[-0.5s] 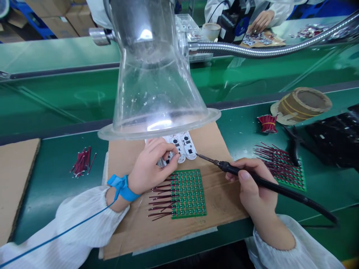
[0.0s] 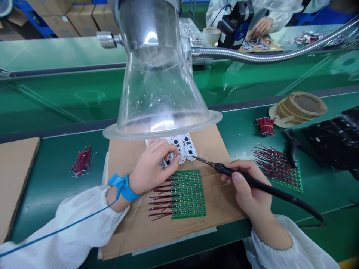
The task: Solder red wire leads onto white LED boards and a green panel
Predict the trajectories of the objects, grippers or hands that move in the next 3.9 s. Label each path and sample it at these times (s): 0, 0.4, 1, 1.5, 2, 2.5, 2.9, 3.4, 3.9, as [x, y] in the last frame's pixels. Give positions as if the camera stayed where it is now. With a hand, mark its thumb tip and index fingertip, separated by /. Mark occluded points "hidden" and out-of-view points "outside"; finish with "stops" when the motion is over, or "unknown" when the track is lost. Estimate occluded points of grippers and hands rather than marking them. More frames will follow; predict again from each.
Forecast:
black soldering iron: [240, 176] [240, 177] [238, 175] [229, 177] [230, 176] [226, 177] [226, 177] [222, 181] [219, 182]
thin silver solder wire: [182, 155] [182, 156] [170, 153] [174, 158] [174, 157] [173, 158] [173, 159] [162, 166] [165, 166]
left hand: [177, 154]/[177, 157] [177, 154]/[177, 158] [166, 154]/[165, 157] [170, 156]/[169, 160] [170, 157]/[169, 161] [169, 157]/[168, 162] [168, 158]/[167, 162] [157, 166]/[158, 167] [161, 166]/[161, 169]
right hand: [231, 172]/[227, 167] [229, 173]/[225, 168] [230, 171]/[225, 167] [220, 172]/[217, 169] [222, 172]/[218, 168] [216, 174]/[213, 169] [216, 175]/[213, 169] [214, 176]/[210, 172] [210, 178]/[206, 174]

